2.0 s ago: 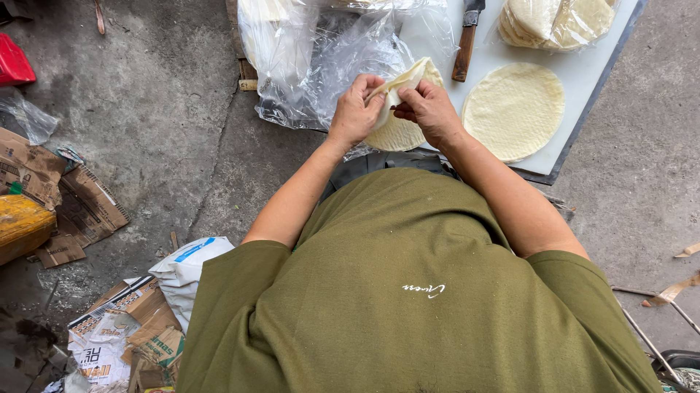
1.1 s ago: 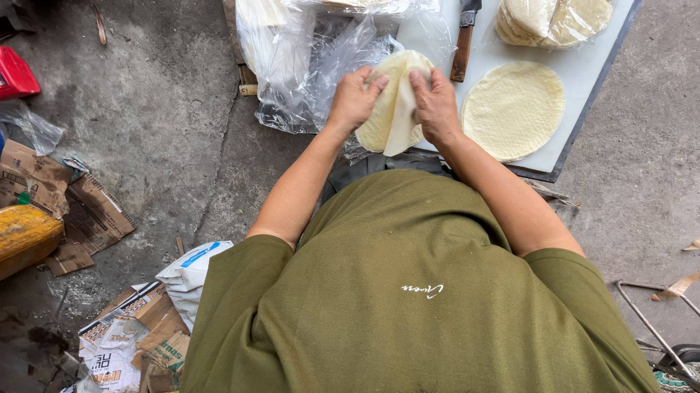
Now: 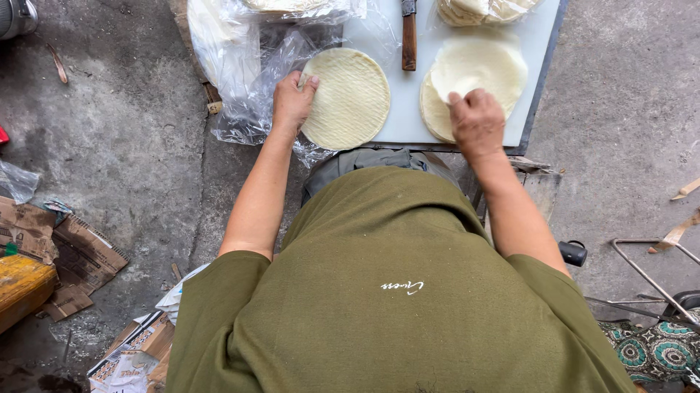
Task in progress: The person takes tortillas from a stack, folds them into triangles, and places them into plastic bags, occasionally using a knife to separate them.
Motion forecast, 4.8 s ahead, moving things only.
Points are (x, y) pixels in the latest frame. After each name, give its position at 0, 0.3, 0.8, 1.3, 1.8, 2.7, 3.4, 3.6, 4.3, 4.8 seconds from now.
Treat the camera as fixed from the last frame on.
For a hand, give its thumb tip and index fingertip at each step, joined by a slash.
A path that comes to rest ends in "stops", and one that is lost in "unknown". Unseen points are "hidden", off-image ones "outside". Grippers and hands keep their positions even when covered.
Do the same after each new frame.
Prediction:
thin stack of round tortillas: (345, 98) (344, 97) (346, 95) (359, 93) (330, 90) (306, 96) (319, 66) (319, 58) (253, 79) (253, 79)
single round tortilla: (479, 72) (474, 82) (475, 83) (447, 91) stops
clear plastic wrap: (279, 76) (279, 76) (279, 76) (279, 76) (279, 76) (279, 76) (288, 94) (294, 98) (255, 147) (255, 161)
left hand: (317, 77)/(310, 83) (317, 77)/(310, 82) (318, 74)/(313, 79) (337, 77)/(335, 78) (329, 82)/(341, 77) (313, 86)/(259, 59) (300, 79)/(297, 76) (294, 90)/(286, 84) (252, 168)/(243, 160) (285, 169)/(278, 154)
right hand: (452, 98)/(456, 96) (449, 123)/(447, 108) (444, 127)/(445, 113) (409, 101)/(411, 95) (354, 93)/(349, 73) (375, 85)/(365, 70) (407, 35)/(399, 20) (418, 24)/(411, 3) (354, 45)/(352, 3) (285, 164)/(271, 143)

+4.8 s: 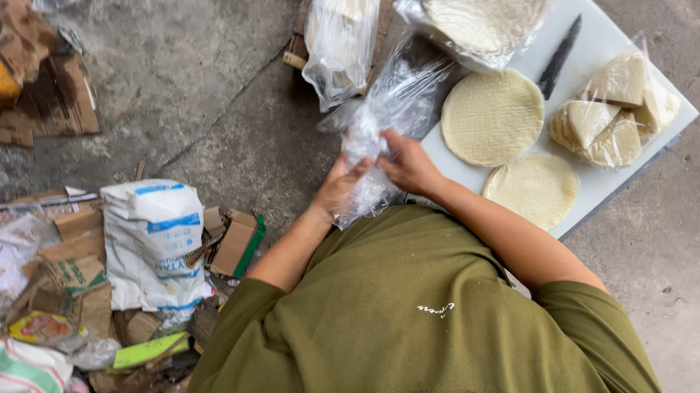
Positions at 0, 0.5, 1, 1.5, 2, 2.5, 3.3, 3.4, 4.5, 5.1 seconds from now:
clear plastic wrap: (370, 147) (341, 159) (372, 128) (372, 163) (358, 176) (336, 87) hidden hidden hidden hidden
white plastic bag of tortilla pieces: (341, 46) (341, 46) (341, 46) (341, 46) (341, 46) (341, 46) outside outside outside outside
left hand: (368, 165)/(368, 148) (341, 161)/(338, 143) (363, 137)/(361, 124) (373, 170)/(381, 161) (356, 180)/(350, 175) (320, 62)/(293, 51) outside outside outside (471, 80)/(479, 47)
right hand: (376, 163)/(374, 137) (406, 112)/(391, 99) (376, 177)/(364, 173) (388, 203)/(378, 142) (380, 179)/(368, 151) (356, 108)/(355, 80) outside outside outside (616, 108)/(659, 114)

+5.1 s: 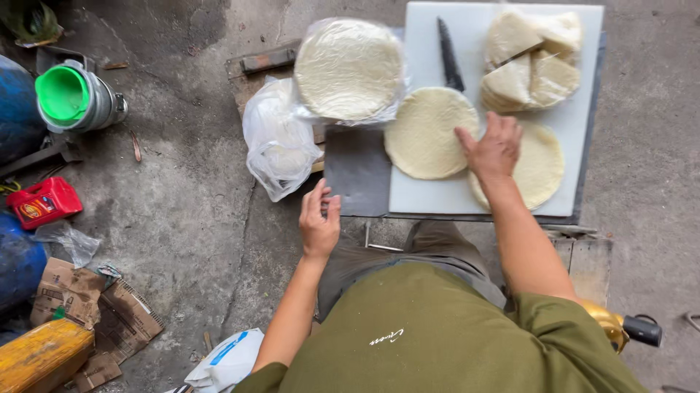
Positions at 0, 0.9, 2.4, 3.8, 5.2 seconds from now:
thin stack of round tortillas: (431, 133) (399, 145) (392, 167) (388, 177) (398, 155)
left hand: (336, 199)/(323, 181) (415, 169)/(409, 145) (391, 204)/(396, 179) (366, 160)/(375, 165) (400, 168)/(394, 162)
right hand: (458, 129)/(489, 112) (424, 160)/(417, 154) (416, 145)/(401, 157) (393, 176)/(391, 164) (407, 173)/(407, 170)

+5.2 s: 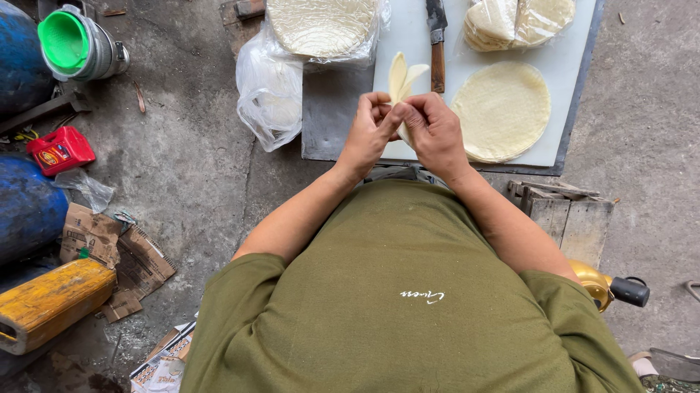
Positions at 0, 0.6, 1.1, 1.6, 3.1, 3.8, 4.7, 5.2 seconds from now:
thin stack of round tortillas: (398, 94) (400, 101) (399, 93) (387, 98) (378, 111) (377, 108) (391, 93) (389, 95)
single round tortilla: (413, 83) (421, 106) (424, 97) (452, 98) (492, 106) (490, 102) (502, 103) (502, 103)
left hand: (398, 108)/(394, 102) (396, 103)/(401, 102) (391, 101)/(396, 102) (356, 96)/(363, 91) (343, 105)/(347, 104) (341, 103)/(345, 102) (362, 125)/(373, 115) (362, 125)/(374, 118)
right hand: (403, 112)/(405, 110) (431, 92)/(421, 94) (438, 86)/(422, 84) (494, 84)/(483, 80) (450, 119)/(455, 106) (460, 146)/(458, 138) (372, 137)/(375, 129) (378, 132)/(377, 126)

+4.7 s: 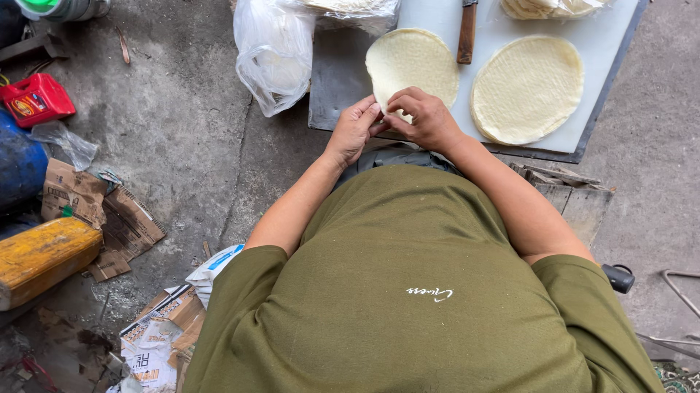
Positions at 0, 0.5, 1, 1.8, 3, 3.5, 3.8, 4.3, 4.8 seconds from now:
thin stack of round tortillas: (412, 72) (409, 73) (408, 70) (393, 77) (408, 89) (407, 89) (404, 88) (405, 93) (410, 94)
left hand: (376, 104)/(388, 94) (376, 105)/(390, 97) (390, 105)/(388, 104) (396, 97)/(393, 98) (400, 90)/(400, 90) (404, 85)/(392, 95) (396, 81)/(399, 76) (398, 81)/(391, 93) (409, 79)/(404, 76)
right hand: (388, 119)/(392, 111) (394, 114)/(393, 107) (394, 108)/(399, 105) (389, 91)/(390, 91) (420, 70)/(420, 72) (407, 85)/(411, 84) (425, 71)/(424, 71) (431, 70)/(429, 71) (431, 66)/(433, 66)

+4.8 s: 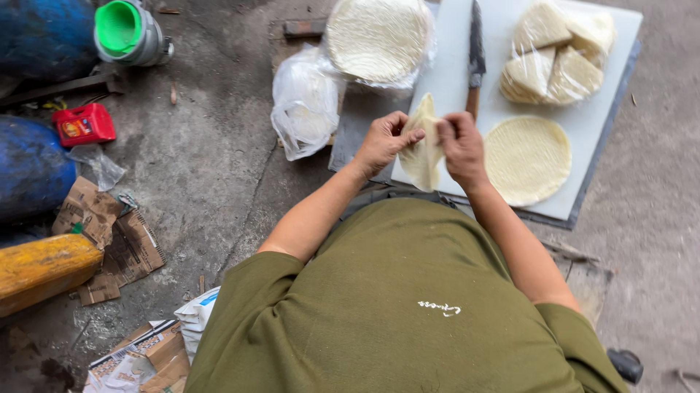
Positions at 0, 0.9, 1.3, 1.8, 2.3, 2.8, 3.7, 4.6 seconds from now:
thin stack of round tortillas: (421, 144) (426, 138) (419, 119) (404, 127) (371, 119) (354, 128) (368, 133) (390, 139)
single round tortilla: (433, 144) (439, 133) (473, 121) (508, 165) (522, 159) (505, 162) (511, 147) (501, 156)
left hand: (422, 131)/(417, 130) (429, 109)/(425, 121) (395, 105)/(405, 115) (367, 94)/(382, 93) (352, 94)/(363, 100) (347, 109)/(355, 119) (359, 112)/(367, 120) (387, 110)/(392, 121)
right hand: (441, 124)/(441, 125) (444, 113)/(445, 114) (500, 112)/(490, 117) (565, 152)/(555, 153) (496, 153)/(499, 159) (464, 155)/(477, 153) (548, 133)/(553, 132) (396, 167)/(399, 141)

